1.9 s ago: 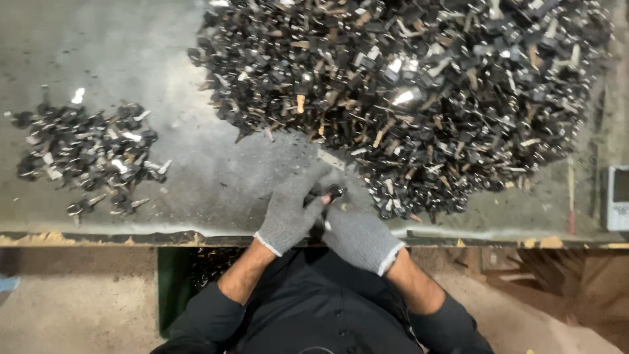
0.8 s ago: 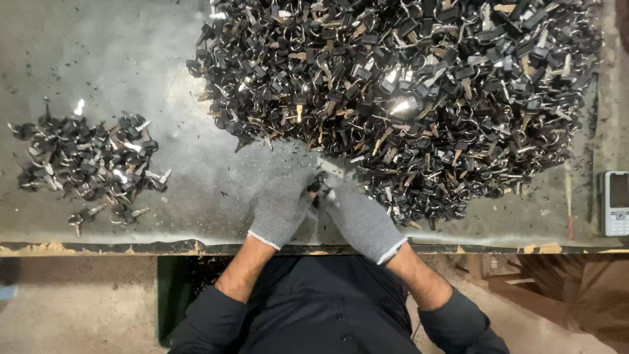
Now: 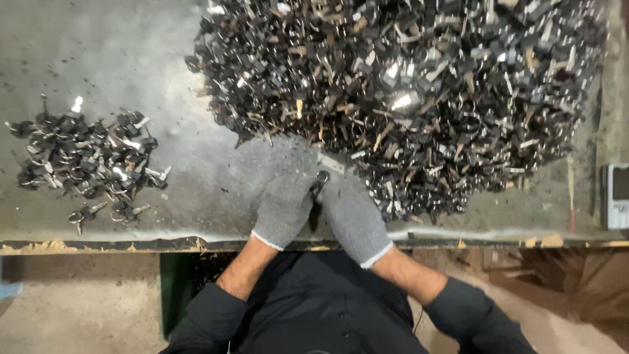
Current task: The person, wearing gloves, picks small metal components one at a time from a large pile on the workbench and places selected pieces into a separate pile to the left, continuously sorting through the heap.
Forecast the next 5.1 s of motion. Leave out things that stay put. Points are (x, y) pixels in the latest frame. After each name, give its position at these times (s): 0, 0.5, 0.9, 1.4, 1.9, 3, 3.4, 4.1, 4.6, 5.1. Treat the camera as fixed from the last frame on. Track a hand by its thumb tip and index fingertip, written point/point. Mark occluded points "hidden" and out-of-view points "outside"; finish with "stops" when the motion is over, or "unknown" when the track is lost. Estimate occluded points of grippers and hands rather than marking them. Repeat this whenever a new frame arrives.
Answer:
small metal trimming blade: (325, 189) (322, 189) (334, 198) (322, 196) (322, 193) (323, 210) (324, 205) (327, 192) (328, 188) (323, 188)
left hand: (305, 192)/(315, 173) (305, 194)/(309, 168) (316, 200)/(310, 195) (310, 196)/(312, 191) (311, 197)/(312, 191) (317, 181)/(325, 168) (308, 192)/(314, 171) (313, 194)/(316, 184) (313, 193)/(320, 182) (308, 192)/(311, 181)
right hand: (330, 200)/(329, 181) (324, 201)/(334, 195) (336, 210)/(345, 191) (322, 201)/(331, 190) (331, 199)/(336, 182) (328, 222)/(337, 213) (327, 216)/(335, 196) (332, 198)/(335, 192) stops

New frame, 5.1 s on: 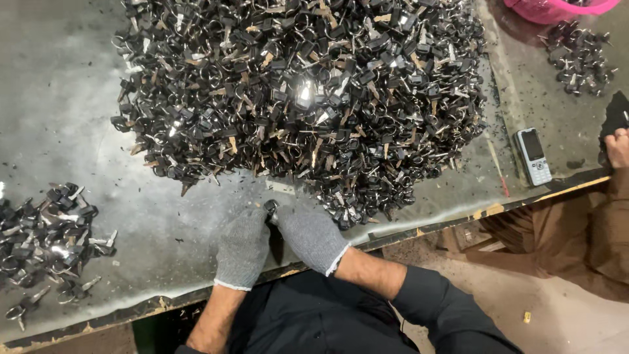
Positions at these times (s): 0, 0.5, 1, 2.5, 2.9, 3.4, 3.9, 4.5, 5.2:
black-headed key set on ring: (270, 208) (274, 208) (277, 211) (268, 208) (266, 208) (274, 209) (272, 210) (115, 236) (115, 236)
black-headed key set on ring: hidden hidden hidden hidden hidden hidden hidden (204, 177) (286, 200)
small metal trimming blade: (274, 217) (280, 220) (286, 223) (274, 216) (274, 218) (277, 214) (281, 211) (280, 215) (291, 206)
left hand: (261, 226)/(262, 214) (266, 222)/(267, 208) (264, 227)/(263, 210) (263, 225)/(266, 204) (263, 225)/(268, 207) (268, 228)/(264, 224) (271, 228)/(264, 228) (215, 190)/(186, 177) (284, 206)/(287, 191)
right hand: (290, 226)/(290, 216) (286, 218)/(289, 209) (293, 227)/(282, 206) (283, 227)/(285, 217) (281, 228)/(283, 221) (292, 227)/(293, 219) (287, 223)/(290, 210) (283, 229)/(289, 218) (297, 223)/(299, 213)

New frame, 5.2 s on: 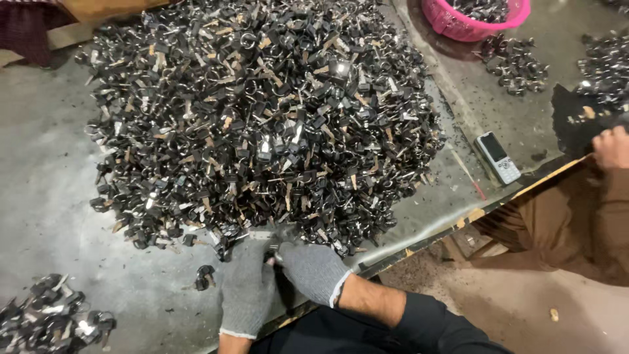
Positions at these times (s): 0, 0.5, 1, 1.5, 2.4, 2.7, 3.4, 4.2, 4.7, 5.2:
black-headed key set on ring: (271, 253) (264, 260) (260, 256) (262, 257) (264, 262) (261, 260) (264, 251) (253, 247) (264, 261) (260, 255)
left hand: (270, 261)/(270, 245) (258, 277)/(255, 262) (255, 273)/(250, 258) (254, 270)/(250, 252) (258, 272)/(259, 258) (258, 276)/(258, 262) (257, 272)/(255, 245) (250, 275)/(250, 251) (255, 279)/(252, 272) (258, 275)/(250, 270)
right hand: (287, 274)/(288, 262) (276, 273)/(277, 256) (279, 269)/(274, 260) (275, 272)/(275, 265) (283, 269)/(285, 258) (280, 273)/(276, 260) (278, 266)/(280, 256) (272, 272)/(269, 255) (280, 274)/(280, 263) (271, 271)/(277, 255)

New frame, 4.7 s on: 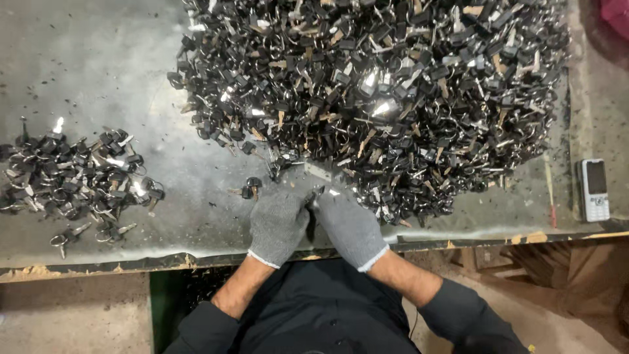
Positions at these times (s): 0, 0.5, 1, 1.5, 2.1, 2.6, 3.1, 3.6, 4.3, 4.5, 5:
black-headed key set on ring: (316, 195) (313, 187) (318, 185) (322, 194) (320, 182) (322, 184) (318, 180) (312, 190) (318, 193) (311, 199) hidden
black-headed key set on ring: (251, 188) (251, 188) (251, 188) (251, 188) (251, 188) (251, 188) (251, 188) (251, 188) (251, 188) (251, 188) (280, 190)
small metal trimming blade: hidden (320, 196) (317, 199) (318, 212) (325, 193) (325, 191) (325, 189) (324, 187) (322, 200) (323, 201) (312, 221)
left hand: (301, 207)/(301, 200) (304, 205)/(299, 197) (300, 208)/(307, 174) (318, 188)/(326, 169) (305, 199)/(311, 180) (306, 201)/(311, 181) (301, 203)/(311, 183) (300, 204)/(300, 181) (307, 209)/(306, 199) (299, 207)/(296, 202) (279, 194)/(273, 187)
right hand: (326, 212)/(330, 202) (319, 206)/(329, 194) (326, 210)/(327, 199) (328, 219)/(337, 209) (321, 208)/(332, 197) (329, 200)/(336, 184) (322, 211)/(329, 202) (317, 203)/(327, 192) (325, 210)/(336, 199) (321, 212)/(330, 196) (314, 233)/(316, 205)

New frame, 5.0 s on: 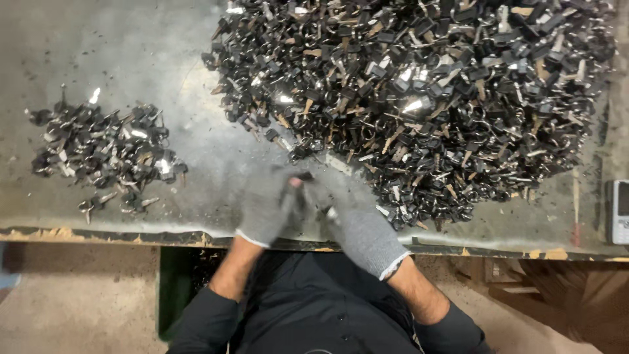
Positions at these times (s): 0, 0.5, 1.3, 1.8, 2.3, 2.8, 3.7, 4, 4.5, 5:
black-headed key set on ring: (301, 180) (331, 190) (331, 185) (331, 182) (331, 178) (329, 189) stops
small metal trimming blade: (331, 212) (343, 200) (343, 189) (335, 188) (334, 196) (333, 203) (319, 221) (343, 201) (336, 195) hidden
left hand: (301, 183)/(297, 175) (325, 194)/(320, 174) (319, 195)/(323, 182) (321, 197)/(327, 168) (316, 197)/(327, 181) (316, 196)/(319, 183) (325, 191)/(344, 171) (323, 186)/(327, 174) (316, 199)/(319, 187) (319, 200)/(324, 182)
right hand: (332, 224)/(337, 197) (339, 213)/(351, 190) (341, 202)/(348, 186) (338, 200)/(345, 181) (333, 208)/(340, 192) (348, 213)/(351, 200) (316, 228)/(328, 203) (339, 214)/(351, 202) (339, 202)/(346, 194) (344, 200)/(347, 195)

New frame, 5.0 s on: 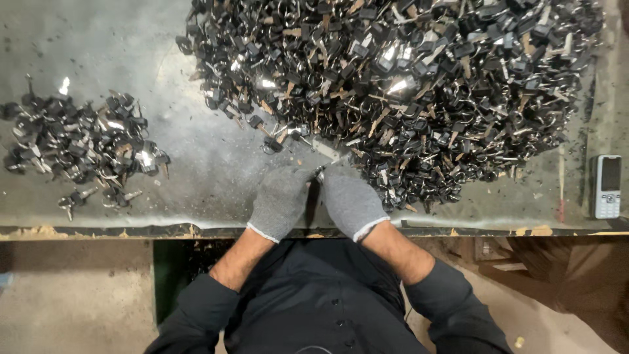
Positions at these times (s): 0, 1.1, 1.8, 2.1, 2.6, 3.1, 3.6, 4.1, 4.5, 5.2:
black-headed key set on ring: (319, 173) (317, 175) (152, 123) stops
black-headed key set on ring: (273, 144) (273, 144) (309, 179) (304, 178) (323, 180) (318, 169) (321, 163) (322, 162) (317, 162) (318, 159)
small metal trimming blade: hidden (324, 182) (321, 194) (323, 193) (321, 214) (326, 196) (322, 175) (325, 176) (327, 177) (321, 171)
left hand: (306, 185)/(310, 167) (307, 191)/(308, 183) (301, 173)/(304, 166) (296, 189)/(292, 163) (318, 181)/(323, 166) (317, 175)/(318, 155) (308, 178)/(309, 163) (304, 180)/(312, 161) (304, 176)/(311, 154) (307, 179)/(311, 165)
right hand: (331, 185)/(334, 180) (316, 194)/(322, 185) (321, 203)/(322, 164) (322, 207)/(326, 174) (321, 223)/(330, 208) (324, 202)/(331, 167) (321, 191)/(330, 180) (328, 190)/(331, 169) (325, 187)/(329, 169) (331, 185)/(334, 176)

